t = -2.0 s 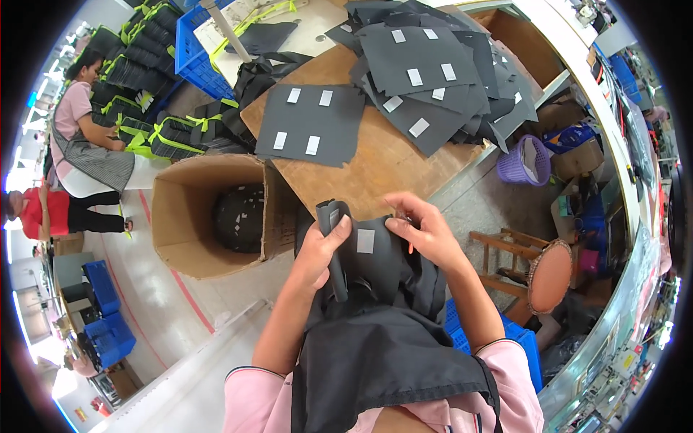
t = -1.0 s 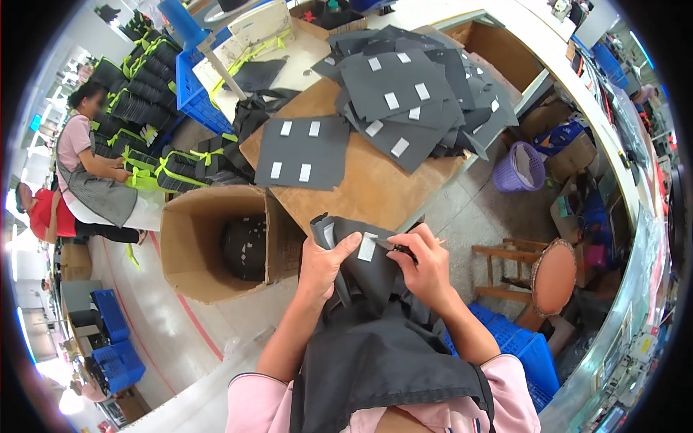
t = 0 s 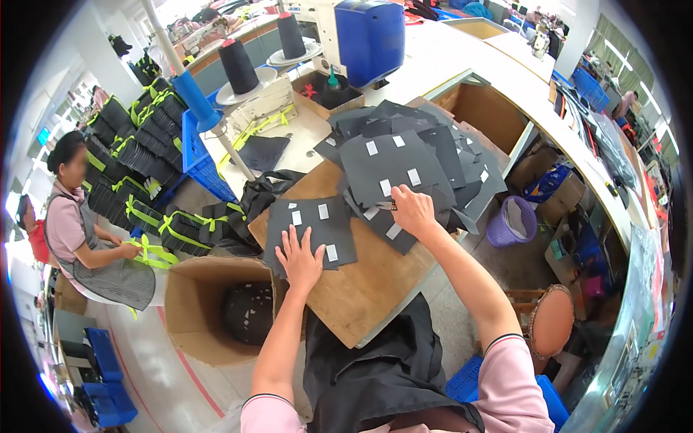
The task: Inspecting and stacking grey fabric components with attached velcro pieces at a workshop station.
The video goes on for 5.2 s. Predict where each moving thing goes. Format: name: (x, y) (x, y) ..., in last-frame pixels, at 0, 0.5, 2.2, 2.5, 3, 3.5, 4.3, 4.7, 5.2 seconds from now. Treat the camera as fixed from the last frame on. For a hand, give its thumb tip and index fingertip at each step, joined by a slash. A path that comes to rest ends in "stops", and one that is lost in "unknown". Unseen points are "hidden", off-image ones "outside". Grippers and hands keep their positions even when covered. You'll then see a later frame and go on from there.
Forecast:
thread snips with orange cord: (389, 206) (393, 206) (445, 338) (427, 327) (394, 311) (395, 312) (410, 299) (397, 319) (400, 318)
grey fabric panel with velcro: (392, 163) (395, 169) (373, 338) (357, 345) (362, 346) (363, 351) (370, 342) stops
left hand: (322, 249)/(307, 230) (335, 262)/(320, 240) (346, 321)/(352, 299) (355, 316)/(359, 299) (366, 317)/(369, 290) (371, 319)/(377, 291) (377, 314)/(375, 310) (368, 312)/(372, 316) (369, 314)/(373, 316)
right hand: (398, 203)/(397, 194) (402, 206)/(401, 202) (431, 342)/(435, 339) (411, 322)/(415, 315) (397, 317)/(398, 302) (404, 316)/(402, 305) (399, 306)/(407, 288) (400, 326)/(400, 313) (400, 326)/(401, 315)

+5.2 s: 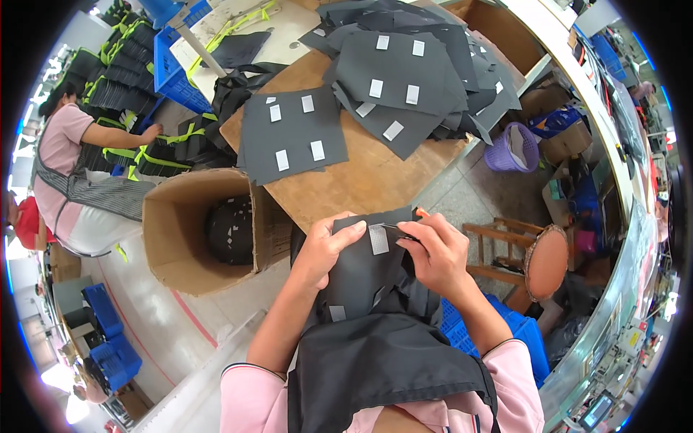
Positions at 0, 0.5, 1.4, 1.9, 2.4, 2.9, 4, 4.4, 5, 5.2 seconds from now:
thread snips with orange cord: (401, 232) (418, 223) (387, 237) (385, 238) (404, 223) (410, 244) (423, 125) (413, 99) (390, 262) (395, 208)
grey fabric panel with velcro: (364, 268) (357, 217) (357, 264) (359, 267) (360, 253) (364, 261) (290, 146) (293, 136) (287, 136) (287, 136)
grey fabric panel with velcro: (397, 68) (397, 68) (397, 68) (397, 68) (397, 68) (397, 68) (397, 68) (398, 63) (368, 217) (360, 229)
left hand: (362, 225)/(367, 228) (313, 199)/(318, 188) (368, 238)/(364, 220) (371, 240)/(365, 223) (358, 229)/(355, 220) (358, 229)/(348, 218) (262, 135)/(214, 116) (312, 154)/(291, 130) (341, 188)/(341, 181) (354, 203)/(349, 201)
right hand: (400, 242)/(402, 227) (401, 226)/(401, 238) (387, 245)/(392, 228) (389, 242)/(391, 229) (398, 224)/(405, 211) (400, 247)/(411, 226) (416, 129)/(429, 104) (422, 105)/(423, 96) (391, 269)/(383, 251) (378, 217)/(387, 186)

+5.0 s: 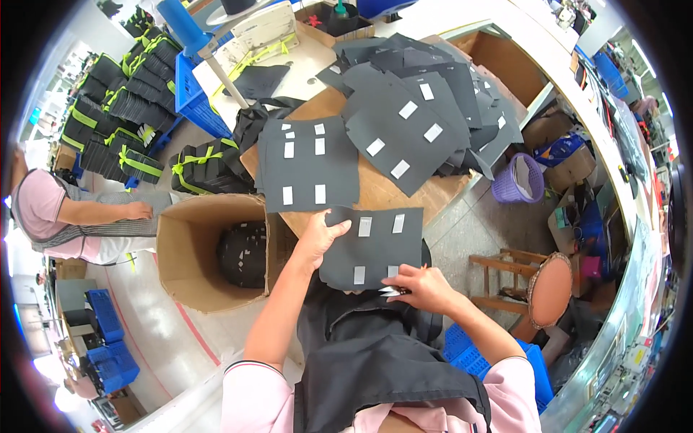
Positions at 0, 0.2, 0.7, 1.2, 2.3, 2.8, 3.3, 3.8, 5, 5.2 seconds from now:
thread snips with orange cord: (395, 291) (400, 241) (396, 267) (397, 263) (402, 269) (422, 288) (426, 238) (413, 245) (414, 243) (392, 245)
grey fabric panel with velcro: (376, 249) (369, 260) (371, 275) (375, 278) (376, 287) (372, 277) (360, 254) (368, 259) (352, 276) (351, 272)
left hand: (352, 222)/(352, 215) (363, 236)/(358, 234) (371, 245)/(356, 244) (372, 249)/(363, 243) (373, 257)/(374, 259) (360, 245)/(363, 243) (327, 265)/(331, 249) (372, 272)/(358, 219) (347, 262)/(350, 257) (338, 252)/(343, 249)
right hand: (396, 298)/(389, 281) (384, 249)/(393, 221) (399, 272)/(399, 256) (405, 269)/(405, 256) (403, 277)/(405, 262) (408, 293)/(412, 274) (408, 245)/(407, 241) (394, 254)/(400, 243) (404, 249)/(413, 224) (388, 249)/(376, 239)

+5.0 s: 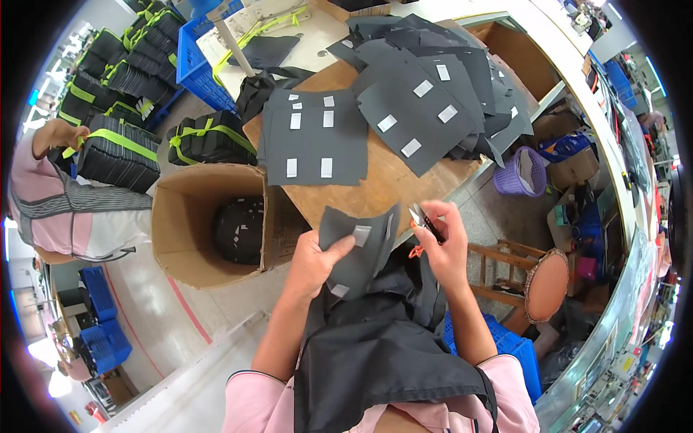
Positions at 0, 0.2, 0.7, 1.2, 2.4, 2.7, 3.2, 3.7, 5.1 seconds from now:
thread snips with orange cord: (424, 223) (400, 224) (412, 234) (379, 236) (437, 215) (457, 122) (479, 135) (473, 208) (452, 220)
grey fabric panel with velcro: (360, 254) (357, 250) (367, 251) (365, 263) (314, 141) (313, 137) (308, 141) stops
grey fabric panel with velcro: (417, 118) (417, 118) (417, 118) (417, 118) (417, 118) (418, 118) (425, 128) (394, 257) (381, 260)
left hand: (354, 239)/(358, 234) (345, 228)/(350, 226) (344, 229)/(346, 224) (359, 244)/(357, 234) (313, 149)/(287, 116) (331, 164)/(320, 140) (335, 154)/(308, 128) (399, 255)/(396, 187) (383, 233)/(377, 232)
right hand: (414, 229)/(424, 204) (396, 229)/(384, 217) (394, 236)/(396, 234) (384, 243)/(385, 226) (425, 206)/(421, 207) (448, 128)/(468, 109) (472, 130)/(478, 127) (459, 211)/(459, 208) (436, 224)/(436, 223)

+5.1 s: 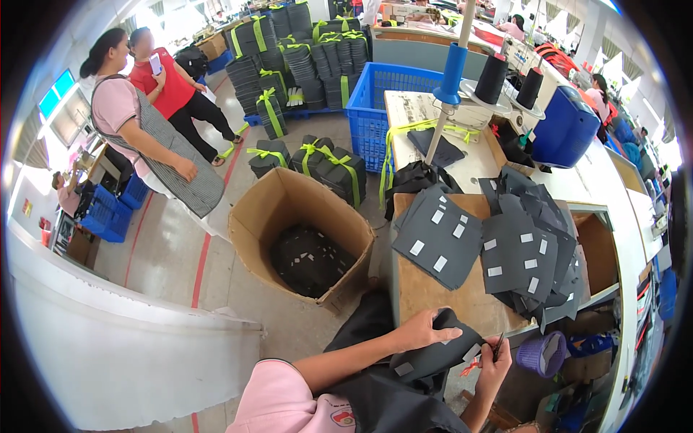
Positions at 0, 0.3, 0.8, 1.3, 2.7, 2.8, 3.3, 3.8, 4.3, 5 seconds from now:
thread snips with orange cord: (497, 349) (496, 348) (489, 349) (491, 349) (480, 342) (467, 349) (452, 335) (472, 340) stops
grey fabric panel with velcro: (442, 349) (443, 349) (438, 348) (438, 351) (429, 343) (430, 341) (429, 346) (425, 350) (428, 355) (428, 361)
left hand: (460, 331)/(453, 329) (459, 328)/(453, 327) (456, 325)/(450, 326) (455, 327)/(451, 327) (441, 314)/(438, 314) (441, 307)/(440, 313) (441, 307)/(441, 315) (445, 315)/(448, 326) (450, 347)/(451, 333) (453, 342)/(449, 335)
right hand: (485, 346)/(486, 345) (487, 342)/(487, 342) (479, 346)/(480, 345) (481, 345)/(481, 345) (483, 335)/(483, 333) (459, 339)/(468, 332) (452, 342)/(461, 332) (463, 343)/(471, 328) (457, 339)/(465, 339) (458, 341)/(461, 341)

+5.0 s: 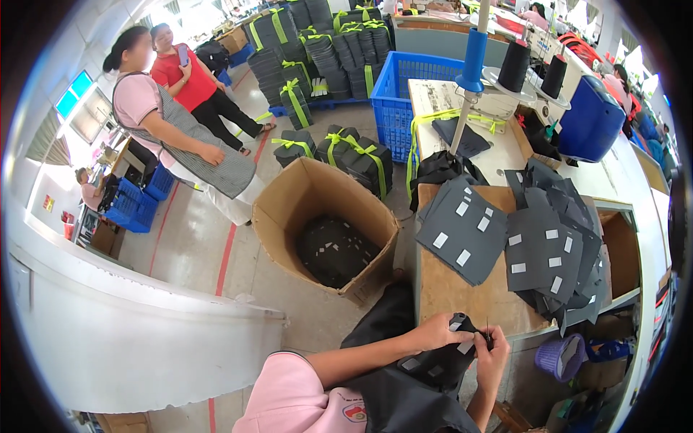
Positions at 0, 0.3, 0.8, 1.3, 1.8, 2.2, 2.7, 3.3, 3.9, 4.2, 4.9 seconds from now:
thread snips with orange cord: (486, 339) (490, 337) (469, 332) (476, 341) (486, 338) (493, 340) (483, 345) (486, 347) (489, 331) (500, 325) (495, 337)
grey fabric panel with velcro: (444, 355) (439, 334) (443, 333) (440, 337) (445, 336) (463, 330) (464, 310) (456, 292) (464, 303) (450, 333) (447, 325)
left hand: (471, 336)/(468, 329) (452, 308)/(448, 305) (458, 310)/(461, 299) (456, 314)/(460, 298) (458, 317)/(462, 304) (453, 325)/(458, 320) (446, 320)/(449, 320) (459, 257)/(455, 249) (466, 279)/(453, 227) (475, 328)/(476, 311) (465, 301)/(464, 300)
right hand: (477, 336)/(480, 336) (480, 329)/(492, 320) (466, 339)/(478, 327) (471, 342)/(482, 332) (478, 335)/(488, 326) (476, 335)/(485, 336) (474, 346)/(491, 337) (477, 340)/(492, 331) (482, 325)/(480, 322) (483, 324)/(488, 318) (483, 328)/(497, 315)

